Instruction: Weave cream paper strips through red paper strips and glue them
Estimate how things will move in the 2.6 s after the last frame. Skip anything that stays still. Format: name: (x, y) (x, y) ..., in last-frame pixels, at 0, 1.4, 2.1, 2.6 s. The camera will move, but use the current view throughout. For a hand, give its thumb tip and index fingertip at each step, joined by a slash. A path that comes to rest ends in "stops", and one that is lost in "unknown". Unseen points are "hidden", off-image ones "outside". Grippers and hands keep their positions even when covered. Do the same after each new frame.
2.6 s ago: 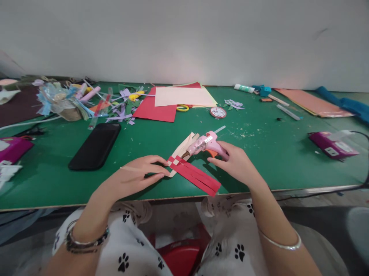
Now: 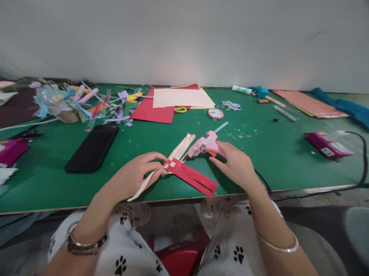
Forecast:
pink hot glue gun: (208, 146) (195, 147) (203, 144) (210, 140)
left hand: (163, 170)/(165, 177) (162, 168)/(171, 168) stops
right hand: (211, 157)/(213, 147) (204, 161)/(202, 148) (211, 154)/(209, 145) (216, 150)/(215, 142)

